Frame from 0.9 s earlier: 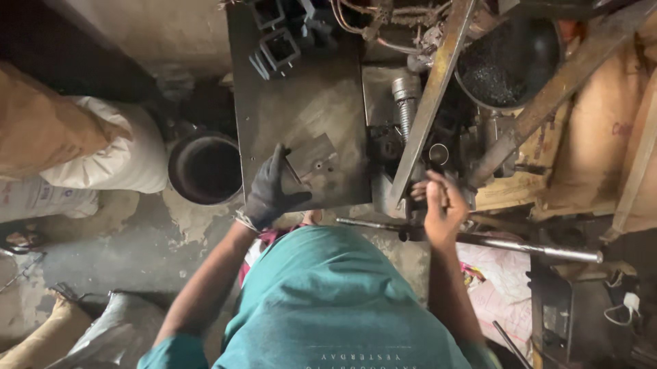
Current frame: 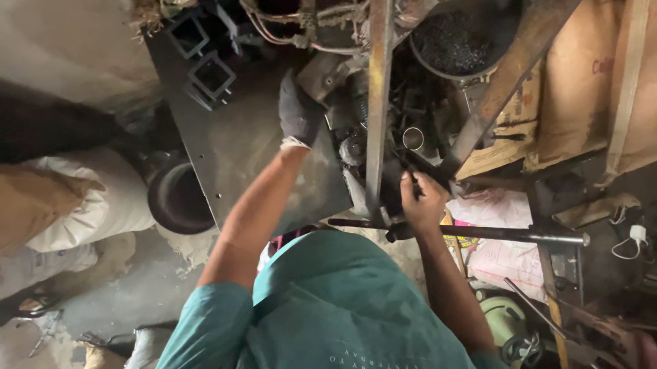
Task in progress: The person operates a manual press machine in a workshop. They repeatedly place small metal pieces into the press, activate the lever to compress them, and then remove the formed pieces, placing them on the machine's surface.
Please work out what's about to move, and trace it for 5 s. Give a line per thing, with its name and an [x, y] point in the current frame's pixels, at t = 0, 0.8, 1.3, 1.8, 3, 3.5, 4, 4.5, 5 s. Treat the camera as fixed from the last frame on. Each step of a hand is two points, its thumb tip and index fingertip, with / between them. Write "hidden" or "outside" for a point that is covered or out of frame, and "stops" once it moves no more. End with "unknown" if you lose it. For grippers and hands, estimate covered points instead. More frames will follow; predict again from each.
metal mold block: [324, 78] [330, 45] [348, 55] [342, 54] stops
long steel screw handle bar: [458, 231] [458, 231] [458, 231] [458, 231] [442, 225] [429, 221] [410, 219] [429, 222] [423, 222]
left hand: [326, 96]/[293, 65] [330, 70]/[320, 67] [342, 63]/[340, 58] [278, 181]/[280, 162] [343, 248]/[335, 231] [329, 248]/[311, 253] [302, 246]/[284, 231] [329, 248]/[310, 235] [325, 256]/[313, 251]
right hand: [405, 173]/[412, 172] [404, 171]/[413, 182] [413, 165]/[418, 169] [524, 264]/[530, 240] [539, 168]/[529, 166] [547, 148]/[538, 145] [502, 138]/[490, 128] [501, 159]/[494, 158] [489, 115]/[489, 102]

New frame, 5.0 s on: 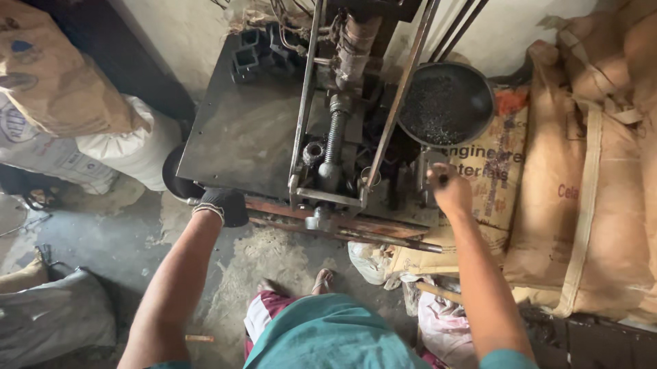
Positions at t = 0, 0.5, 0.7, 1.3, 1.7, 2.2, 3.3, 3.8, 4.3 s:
left hand: [240, 217]/[235, 211] [244, 222]/[237, 212] [243, 221]/[236, 212] [248, 221]/[239, 215] [248, 220]/[240, 215] stops
right hand: [429, 172]/[435, 165] [435, 153]/[438, 150] [436, 156]/[440, 152] [435, 153]/[436, 150] [436, 152]/[437, 150] [437, 152]/[439, 151] [439, 148]/[440, 146] stops

